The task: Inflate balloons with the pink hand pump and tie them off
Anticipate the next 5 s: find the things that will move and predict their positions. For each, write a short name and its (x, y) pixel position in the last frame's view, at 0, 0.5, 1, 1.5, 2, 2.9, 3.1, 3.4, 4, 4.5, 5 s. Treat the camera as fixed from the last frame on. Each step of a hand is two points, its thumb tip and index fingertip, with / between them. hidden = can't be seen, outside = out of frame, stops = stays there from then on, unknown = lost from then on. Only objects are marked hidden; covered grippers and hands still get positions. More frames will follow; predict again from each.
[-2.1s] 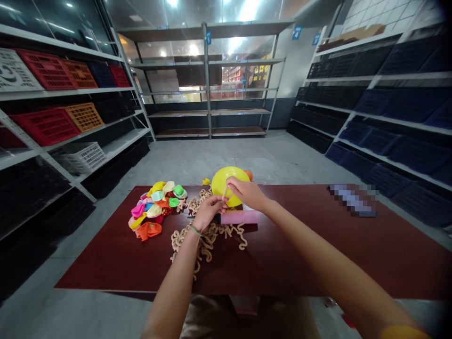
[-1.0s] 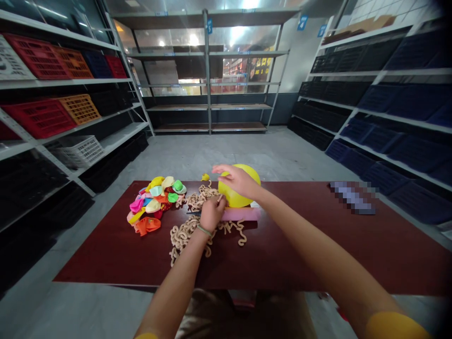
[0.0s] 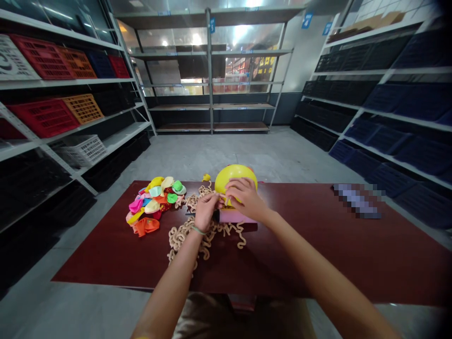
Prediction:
yellow inflated balloon: (236, 183) (234, 179) (238, 180) (229, 179) (229, 179) (234, 180) (233, 179) (235, 165) (252, 161) hidden hidden
pink hand pump: (232, 217) (232, 217) (232, 217) (232, 217) (232, 217) (232, 217) (232, 217) (232, 217) (232, 217) (223, 216) (215, 218)
left hand: (219, 193)/(223, 198) (232, 203)/(230, 206) (233, 206)/(232, 207) (227, 202)/(227, 204) (228, 203)/(229, 205) (222, 195)/(222, 200) (224, 197)/(224, 201) (230, 189)/(229, 186) (224, 187)/(226, 185) (172, 220)/(176, 213) (150, 233)/(152, 227)
right hand: (231, 196)/(227, 198) (239, 200)/(234, 198) (237, 203)/(235, 203) (233, 204)/(232, 205) (232, 204)/(232, 204) (239, 201)/(238, 205) (240, 200)/(238, 202) (246, 197)/(244, 193) (245, 198)/(241, 198) (225, 221)/(221, 207) (221, 222)/(216, 207)

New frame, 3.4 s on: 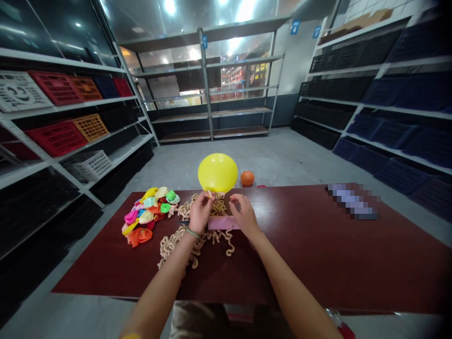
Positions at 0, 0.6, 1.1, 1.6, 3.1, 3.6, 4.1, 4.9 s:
yellow inflated balloon: (218, 173) (235, 169) hidden hidden hidden hidden hidden hidden
pink hand pump: (221, 223) (221, 223) (210, 223) (203, 225) (227, 213) (224, 212) (222, 213) (222, 215)
orange balloon with printed picture: (139, 236) (139, 236) (139, 236) (148, 234) (195, 195) (192, 193) (191, 194) (187, 195)
left hand: (215, 197)/(214, 194) (209, 196)/(212, 193) (161, 229)/(165, 222) (142, 243)/(145, 237) (187, 199)/(186, 192) (189, 197)/(185, 193) (193, 198)/(187, 192) (191, 196)/(190, 189)
right hand: (231, 204)/(229, 200) (230, 205)/(227, 205) (213, 228)/(210, 215) (209, 230)/(203, 215) (232, 220)/(230, 204) (229, 219)/(229, 203) (227, 220)/(226, 204) (226, 222)/(226, 205)

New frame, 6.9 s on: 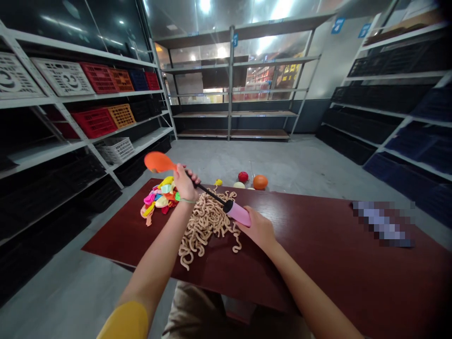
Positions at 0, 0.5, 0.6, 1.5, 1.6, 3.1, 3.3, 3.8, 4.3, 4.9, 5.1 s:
orange balloon with printed picture: (158, 162) (190, 171) (174, 159) (181, 162) (197, 163) (174, 172) (159, 157) (169, 163) (203, 157) (196, 164) (180, 158)
left hand: (182, 163)/(187, 169) (209, 177)/(213, 186) (194, 169)/(198, 178) (209, 172)/(210, 181) (217, 178)/(218, 187) (197, 175)/(199, 183) (187, 168)/(189, 176) (193, 170)/(195, 178) (214, 174)/(216, 183) (218, 177)/(221, 187) (202, 171)/(204, 180)

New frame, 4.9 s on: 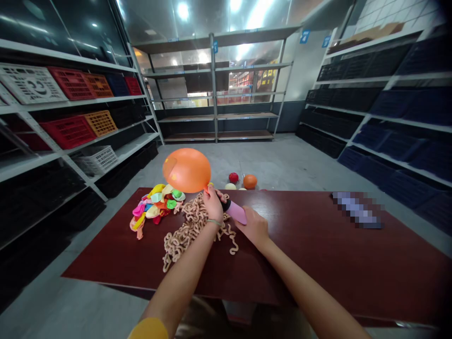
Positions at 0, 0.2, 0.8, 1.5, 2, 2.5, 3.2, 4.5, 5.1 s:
orange balloon with printed picture: (186, 170) (169, 166) (183, 166) (175, 163) (177, 173) (143, 174) (153, 177) (150, 167) (144, 175)
left hand: (210, 182)/(213, 191) (192, 177)/(196, 186) (204, 182)/(206, 190) (201, 180)/(202, 187) (206, 183)/(208, 189) (185, 175)/(190, 182) (192, 173)/(196, 182) (192, 173)/(195, 182) (188, 170)/(192, 177)

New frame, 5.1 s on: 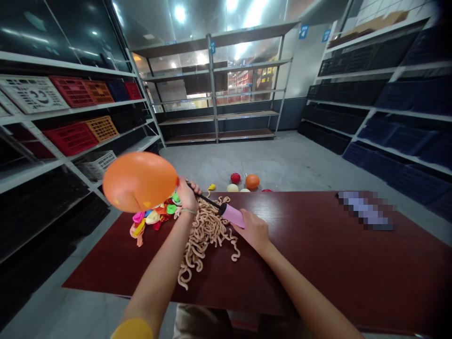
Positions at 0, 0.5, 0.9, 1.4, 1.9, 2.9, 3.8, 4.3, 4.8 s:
orange balloon with printed picture: (140, 182) (145, 169) (174, 181) (153, 184) (134, 167) (184, 169) (150, 170) (176, 164) (177, 173)
left hand: (185, 174)/(190, 181) (186, 168)/(191, 175) (210, 180)/(213, 191) (196, 174)/(200, 183) (182, 166)/(186, 175) (210, 180)/(213, 189) (187, 170)/(190, 179) (202, 178)/(205, 186) (210, 179)/(214, 188)

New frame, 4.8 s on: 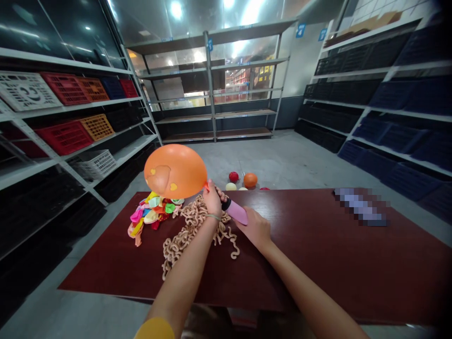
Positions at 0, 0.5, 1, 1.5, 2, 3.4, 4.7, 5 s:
pink hand pump: (235, 211) (232, 211) (232, 210) (232, 211) (232, 210) (232, 212) (231, 217) (227, 227)
orange balloon with printed picture: (175, 171) (149, 183) (144, 154) (160, 167) (173, 175) (176, 164) (132, 201) (156, 182)
left hand: (209, 177)/(213, 186) (192, 174)/(197, 182) (183, 164)/(188, 172) (199, 171)/(202, 179) (209, 179)/(212, 186) (207, 181)/(211, 189) (168, 189)/(175, 196) (191, 193)/(194, 202)
right hand: (237, 218)/(242, 210) (235, 218)/(240, 210) (234, 219)/(239, 210) (234, 219)/(240, 211) (235, 219)/(241, 211) (236, 220)/(241, 211) (233, 226)/(239, 214) (230, 234)/(232, 219)

